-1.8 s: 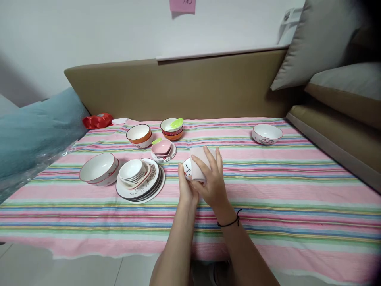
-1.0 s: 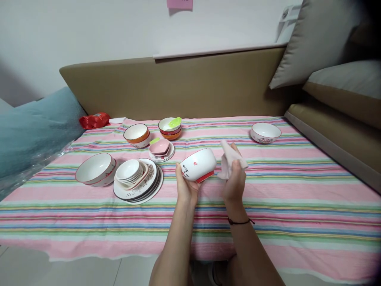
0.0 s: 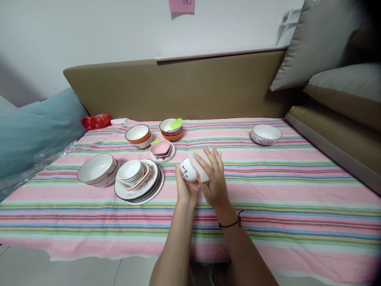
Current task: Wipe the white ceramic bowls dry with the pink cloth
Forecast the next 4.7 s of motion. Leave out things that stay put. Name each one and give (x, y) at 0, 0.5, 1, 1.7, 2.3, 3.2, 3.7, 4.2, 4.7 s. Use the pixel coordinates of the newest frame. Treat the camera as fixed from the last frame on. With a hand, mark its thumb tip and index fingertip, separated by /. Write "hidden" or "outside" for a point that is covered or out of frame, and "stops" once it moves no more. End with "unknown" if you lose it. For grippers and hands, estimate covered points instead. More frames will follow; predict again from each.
white ceramic bowl with red base: (195, 168) (197, 166) (195, 167) (197, 167) (195, 168) (196, 167) (195, 168) (199, 167) (204, 167)
pale pink cloth: (202, 163) (217, 162) (203, 162) (208, 163) (201, 164) (207, 160) (201, 162) (197, 165) (227, 158)
right hand: (199, 176)/(196, 157) (214, 168)/(214, 150) (200, 173)/(196, 155) (203, 174)/(200, 156) (201, 175)/(196, 157) (206, 169)/(203, 152) (202, 172)/(199, 154) (197, 175)/(191, 159) (227, 161)/(222, 153)

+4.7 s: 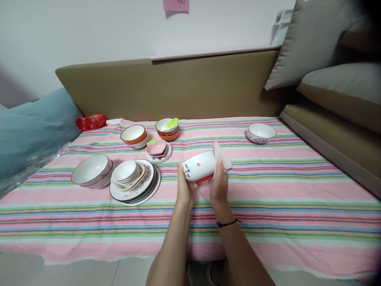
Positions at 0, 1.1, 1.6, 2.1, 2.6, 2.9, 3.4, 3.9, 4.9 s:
white ceramic bowl with red base: (199, 167) (193, 161) (195, 162) (187, 163) (187, 162) (187, 163) (188, 162) (188, 161) (194, 159)
pale pink cloth: (221, 157) (213, 157) (219, 155) (211, 157) (206, 160) (200, 164) (209, 168) (208, 172) (206, 184)
left hand: (179, 162)/(192, 159) (175, 161)/(187, 155) (175, 162)/(190, 157) (169, 165)/(187, 158) (169, 166)/(187, 158) (170, 164)/(186, 158) (171, 164)/(186, 159) (170, 164)/(184, 158) (173, 164)/(183, 157)
right hand: (221, 161)/(217, 152) (211, 165)/(208, 148) (218, 162)/(218, 146) (211, 163)/(212, 147) (205, 169)/(199, 154) (203, 172)/(196, 157) (206, 170)/(200, 159) (207, 173)/(199, 166) (208, 168)/(204, 166)

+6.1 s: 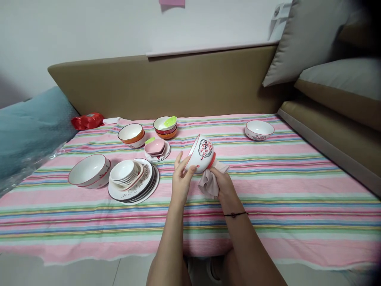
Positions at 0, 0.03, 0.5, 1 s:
white ceramic bowl with red base: (201, 153) (200, 154) (196, 154) (203, 164)
pale pink cloth: (210, 180) (210, 179) (210, 181) (225, 175)
left hand: (195, 165)/(193, 156) (195, 165)/(196, 158) (193, 166)/(195, 163) (197, 170)/(199, 168)
right hand: (206, 165)/(209, 163) (206, 165)/(209, 162) (205, 169)/(205, 170) (220, 163)/(220, 162)

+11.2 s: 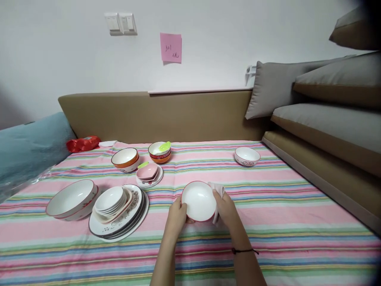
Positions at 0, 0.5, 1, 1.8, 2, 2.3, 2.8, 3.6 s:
white ceramic bowl with red base: (199, 202) (205, 193) (204, 203) (200, 187) (198, 205) (193, 207) (193, 201) (197, 205)
pale pink cloth: (218, 196) (225, 199) (221, 187) (214, 205) (217, 190) (211, 193) (210, 189) (212, 185)
left hand: (186, 204)/(189, 196) (191, 185)/(188, 176) (188, 186)/(195, 182) (189, 189)/(184, 176) (186, 197)/(189, 184) (181, 192)/(185, 187) (187, 202)/(186, 184) (197, 215)/(185, 189)
right hand: (213, 190)/(211, 189) (214, 190)/(214, 189) (212, 184)/(210, 179) (207, 187)/(207, 183) (206, 189)/(206, 186) (203, 187)/(199, 186) (213, 180)/(198, 180) (216, 182)/(206, 187)

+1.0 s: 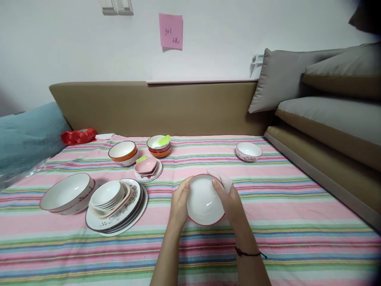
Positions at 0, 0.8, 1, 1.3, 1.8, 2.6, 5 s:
white ceramic bowl with red base: (205, 199) (200, 183) (198, 200) (193, 203) (193, 197) (198, 201) (187, 185)
pale pink cloth: (223, 183) (214, 201) (218, 185) (212, 189) (211, 184) (213, 181) (200, 206)
left hand: (188, 181)/(195, 177) (189, 185)/(184, 171) (186, 193)/(189, 179) (181, 188)/(185, 182) (187, 198)/(186, 179) (197, 211)/(185, 185) (166, 184)/(170, 175)
right hand: (213, 179)/(211, 174) (208, 183)/(208, 179) (207, 184)/(206, 181) (204, 182)/(199, 181) (214, 175)/(198, 176) (218, 177)/(206, 183) (206, 177)/(192, 175)

